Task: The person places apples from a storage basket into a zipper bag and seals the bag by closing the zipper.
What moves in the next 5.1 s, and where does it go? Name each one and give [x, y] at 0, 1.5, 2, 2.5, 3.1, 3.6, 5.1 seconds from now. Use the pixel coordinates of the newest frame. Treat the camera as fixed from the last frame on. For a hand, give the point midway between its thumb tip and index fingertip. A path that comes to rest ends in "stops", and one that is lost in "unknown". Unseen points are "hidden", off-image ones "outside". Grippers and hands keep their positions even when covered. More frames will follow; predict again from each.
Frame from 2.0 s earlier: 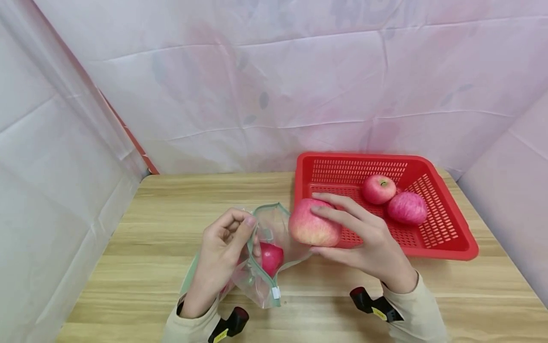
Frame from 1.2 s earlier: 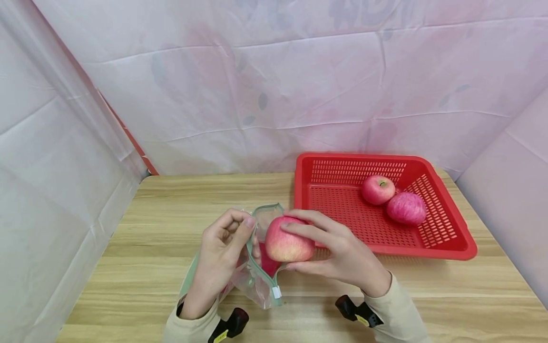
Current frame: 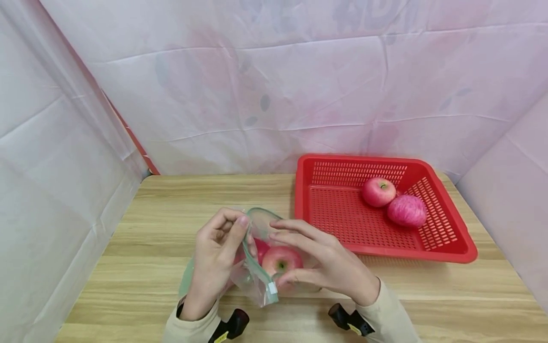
clear zipper bag with green trim: [252, 261] [248, 248] [246, 242] [249, 241] [247, 241] [247, 243] [249, 246]
red and yellow apple: [282, 264] [251, 266] [245, 267] [246, 266] [246, 265] [246, 268] [247, 271]
left hand: [254, 225] [221, 212] [224, 207] [234, 209] [235, 210] [234, 212] [233, 214]
right hand: [283, 264] [377, 179] [380, 180] [380, 188] [381, 190] [379, 193] [376, 193]

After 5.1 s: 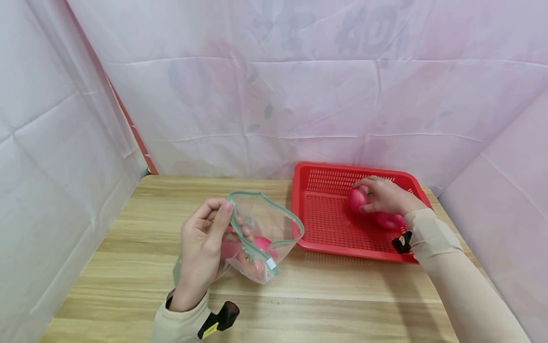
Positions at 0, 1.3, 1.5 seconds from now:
smooth red apple: [362, 200] [363, 189] [362, 187]

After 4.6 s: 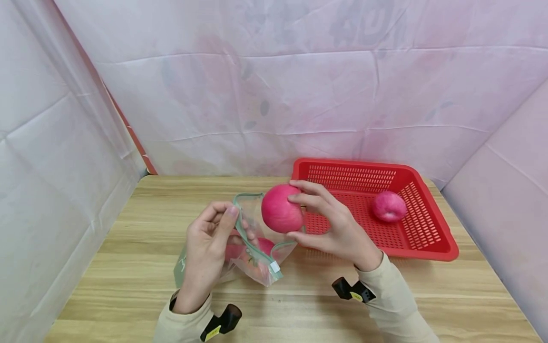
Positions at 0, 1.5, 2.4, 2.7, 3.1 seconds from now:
smooth red apple: [283, 209] [272, 216] [266, 222] [277, 241] hidden
right hand: [297, 220] [283, 228] [275, 232] [280, 224] unknown

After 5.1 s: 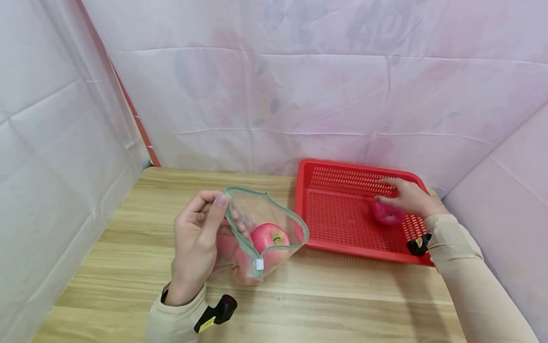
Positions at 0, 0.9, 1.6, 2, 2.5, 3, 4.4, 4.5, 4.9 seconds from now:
striped pink apple: [388, 211] [382, 209] [380, 209] [380, 209] [379, 208] [379, 209] [380, 192] [381, 190] [378, 188]
right hand: [387, 192] [382, 210] [379, 210] [378, 211] [377, 211] [377, 210] [378, 194] stops

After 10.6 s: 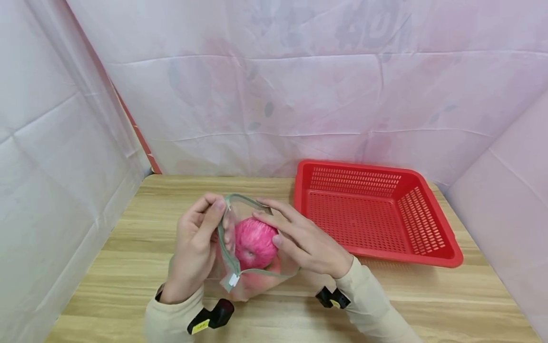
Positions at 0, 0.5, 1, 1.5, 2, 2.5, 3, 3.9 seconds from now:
striped pink apple: [256, 243] [260, 250] [267, 260] [261, 275] [262, 272] [265, 261] [264, 260] hidden
left hand: [233, 211] [219, 205] [216, 202] [216, 192] [218, 191] [232, 194] [239, 222] unknown
right hand: [270, 228] [280, 225] [281, 224] [280, 239] [288, 236] [308, 222] [313, 210] unknown

